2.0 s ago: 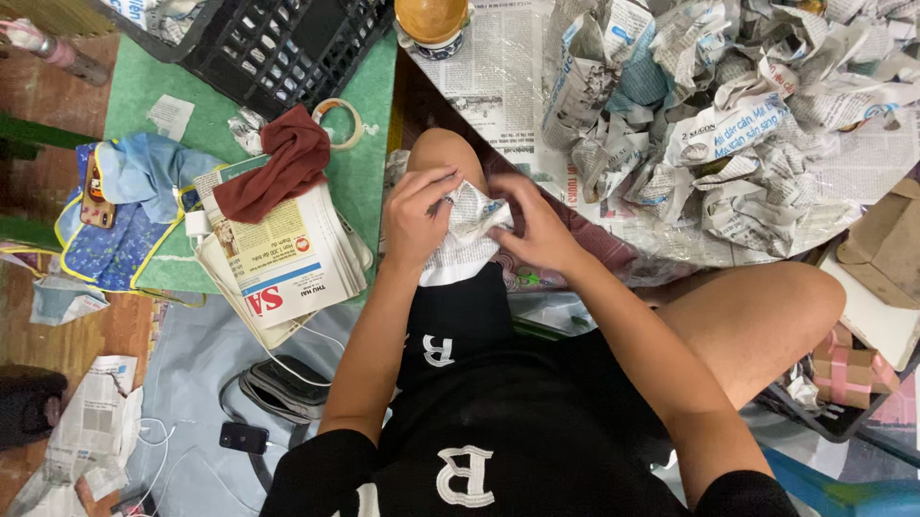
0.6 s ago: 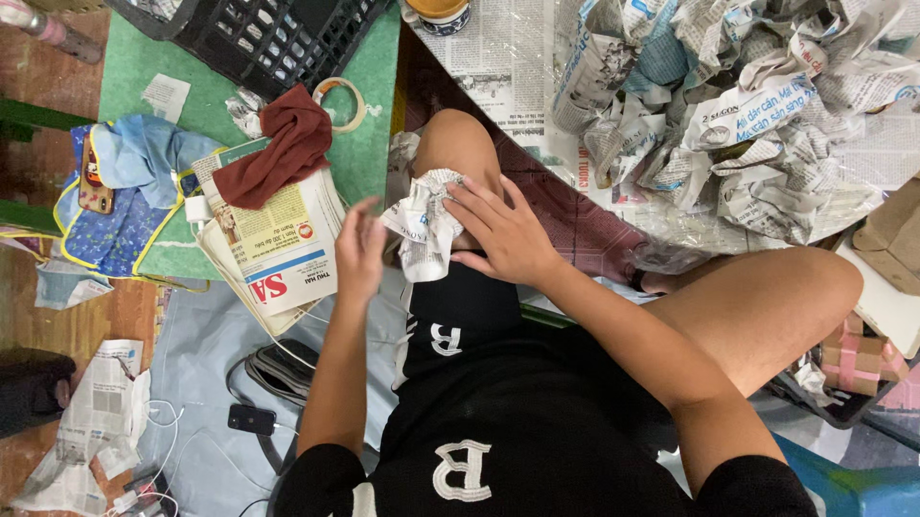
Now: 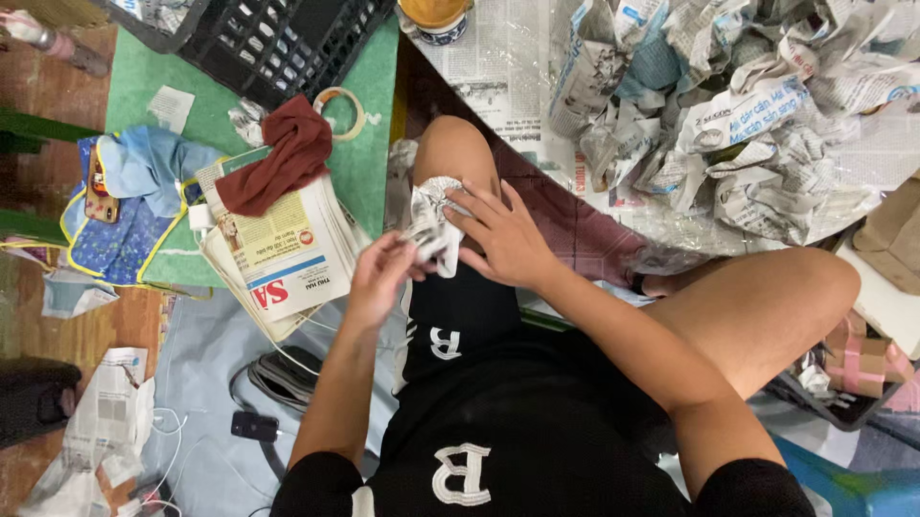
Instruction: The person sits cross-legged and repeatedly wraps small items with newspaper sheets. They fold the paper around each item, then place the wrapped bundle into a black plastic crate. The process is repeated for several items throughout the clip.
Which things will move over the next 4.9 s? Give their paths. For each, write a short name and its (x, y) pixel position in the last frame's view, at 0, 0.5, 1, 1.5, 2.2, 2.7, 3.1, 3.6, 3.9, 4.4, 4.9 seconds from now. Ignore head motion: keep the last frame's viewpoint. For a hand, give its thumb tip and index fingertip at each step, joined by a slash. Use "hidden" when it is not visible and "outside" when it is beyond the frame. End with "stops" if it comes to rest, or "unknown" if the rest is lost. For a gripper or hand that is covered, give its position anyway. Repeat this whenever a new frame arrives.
small newspaper-wrapped bundle: (436, 224) (441, 215) (444, 200) (499, 40) (526, 89) (517, 94) stops
left hand: (412, 247)/(421, 236) (437, 263)/(443, 226) (439, 227)/(446, 213) (509, 50)/(508, 29) (504, 104)/(510, 84) outside outside outside outside outside outside
right hand: (460, 255)/(447, 212) (461, 263)/(454, 217) (466, 250)/(464, 194) (497, 251)/(512, 206) (482, 262)/(489, 215) (425, 255)/(424, 206) (402, 239)/(401, 191) (389, 235)/(388, 193) (385, 233)/(385, 190) (380, 224)/(379, 180) (408, 226)/(409, 183)

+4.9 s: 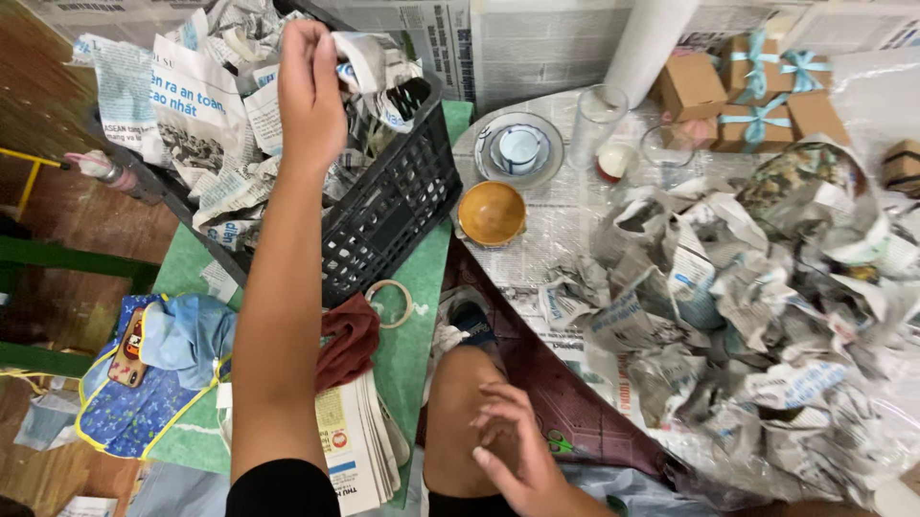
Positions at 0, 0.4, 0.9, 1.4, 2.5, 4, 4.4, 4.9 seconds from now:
crumpled newspaper piece with blue print: (371, 65) (414, 147) (369, 128) hidden hidden hidden hidden hidden
newspaper sheet with red SAIGON masthead: hidden hidden hidden hidden (569, 372) (606, 433) (668, 418) (637, 414)
left hand: (324, 38)/(334, 43) (402, 152)/(397, 147) (378, 90)/(381, 78) (411, 134)/(410, 133) (555, 363)/(537, 364) (590, 391)/(583, 379) (657, 450)/(649, 414) (595, 380)/(594, 384)
right hand: (480, 451)/(487, 409) (531, 429)/(537, 384) (470, 452)/(472, 410) (437, 357)/(440, 324) (565, 450)/(614, 407) (628, 458)/(627, 447) (687, 435)/(681, 431) (740, 477)/(682, 421)

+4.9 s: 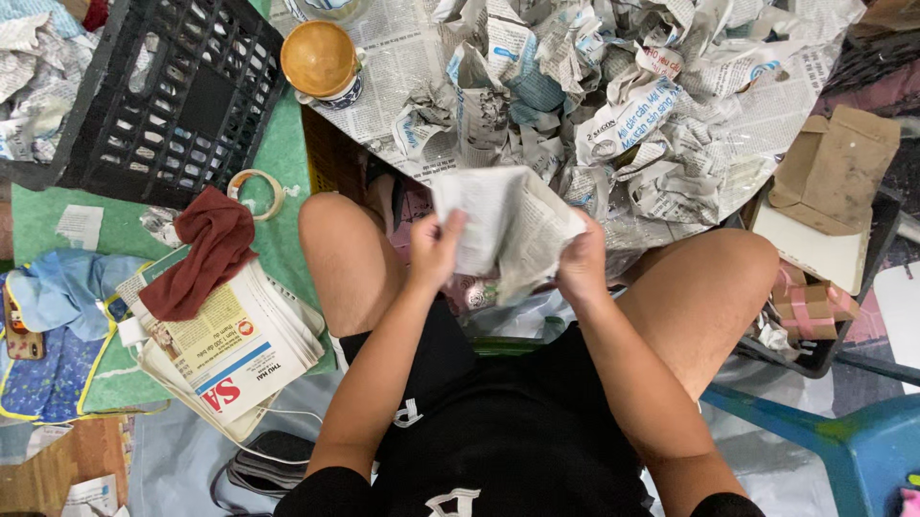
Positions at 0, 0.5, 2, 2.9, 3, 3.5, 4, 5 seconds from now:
newspaper sheet with red SAIGON masthead: (503, 230) (497, 241) (504, 240) (350, 298) (347, 294) (352, 282) (360, 269) (372, 279)
small blue-and-white ceramic cup: outside outside outside outside outside outside outside (298, 134)
left hand: (460, 214)/(468, 221) (407, 198)/(416, 185) (497, 275)/(488, 266) (397, 295)/(353, 253) (414, 276)/(375, 228) (431, 275)/(404, 216) (431, 272)/(415, 240) (427, 277)/(426, 263)
right hand: (585, 243)/(547, 222) (607, 193)/(575, 216) (538, 242)/(547, 259) (442, 304)/(452, 259) (443, 306)/(453, 257) (349, 108)/(330, 92) outside/(317, 8) (311, 160)/(310, 135)

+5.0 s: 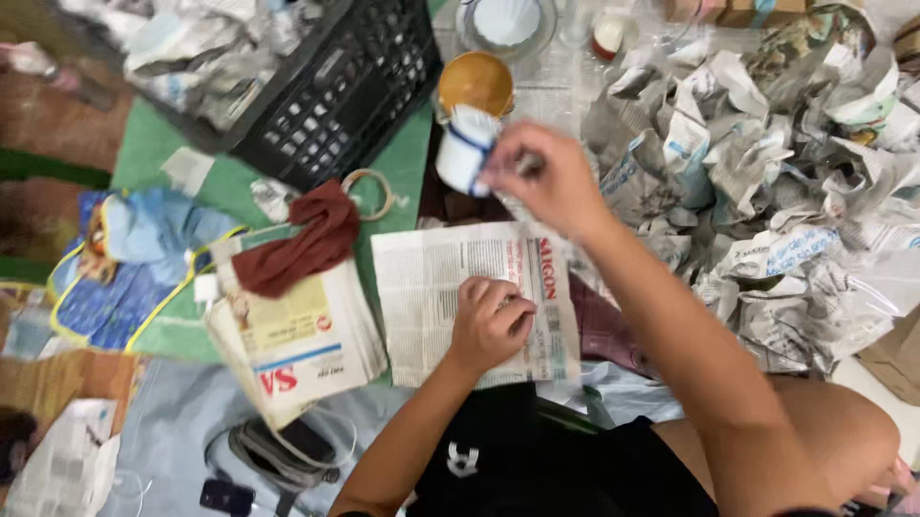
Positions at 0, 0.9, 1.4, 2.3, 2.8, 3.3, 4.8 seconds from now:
newspaper sheet with red SAIGON masthead: (474, 304) (506, 322) (529, 324) (502, 340) (493, 360) (493, 361) (487, 332)
small blue-and-white ceramic cup: (469, 151) (496, 340) hidden hidden hidden hidden hidden
left hand: (530, 320)/(533, 307) (424, 294)/(416, 282) (492, 365)/(494, 336) (494, 348)/(487, 326) (484, 311)/(506, 298) (487, 318)/(502, 307) (471, 360)/(496, 349)
right hand: (489, 184)/(499, 162) (501, 356)/(500, 345) (503, 370)/(507, 346) (515, 359)/(508, 342) (512, 383)/(522, 333) (536, 362)/(530, 350) (514, 339)/(497, 316)

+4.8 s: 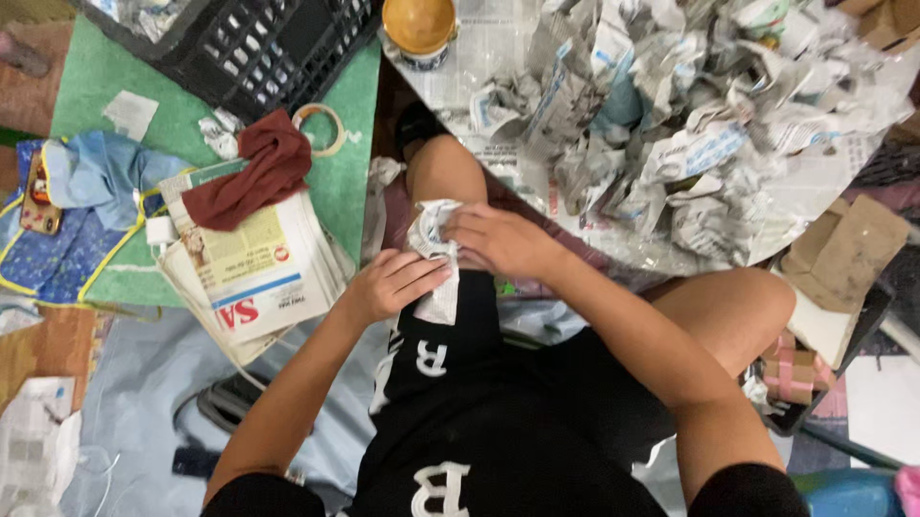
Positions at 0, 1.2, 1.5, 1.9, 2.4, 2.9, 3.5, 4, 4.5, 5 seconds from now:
newspaper sheet with red SAIGON masthead: (436, 258) (448, 240) (447, 239) (484, 139) (519, 42) (495, 80) stops
left hand: (423, 289)/(444, 273) (439, 277)/(442, 252) (434, 269)/(440, 256) (476, 144)/(468, 139) (514, 58)/(520, 49) (481, 86)/(467, 79) (561, 312)/(555, 315) (562, 295)/(550, 297) (347, 15)/(356, 31) outside
right hand: (462, 266)/(444, 243) (454, 271)/(458, 248) (480, 280)/(472, 237) (515, 272)/(524, 228) (514, 264)/(521, 223) (524, 272)/(534, 231) (532, 281)/(525, 254) (536, 259)/(521, 245) (490, 246)/(471, 216) (408, 203)/(385, 201)

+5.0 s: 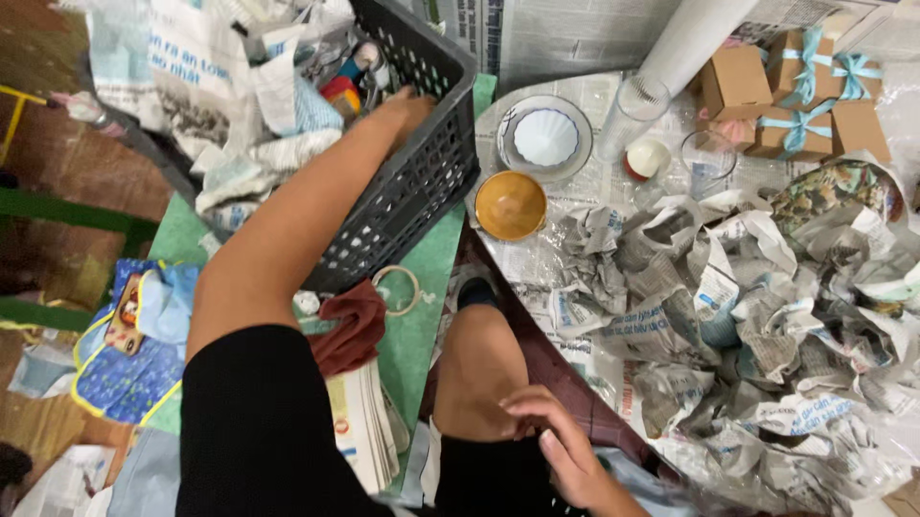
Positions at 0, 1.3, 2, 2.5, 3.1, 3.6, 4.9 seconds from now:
folded newspaper sheet with red and green patches: hidden hidden (646, 407) (651, 477) (662, 479) (644, 408) (710, 434)
left hand: (432, 131)/(438, 117) (456, 138)/(450, 139) (634, 378)/(634, 363) (640, 464)/(630, 466) (632, 447)/(630, 443) (589, 382)/(592, 384) outside/(693, 478)
right hand: (542, 434)/(512, 411) (538, 397)/(515, 391) (670, 439)/(684, 408) (669, 489)/(695, 496) outside/(714, 504) (679, 479)/(693, 480) (730, 499)/(709, 446)

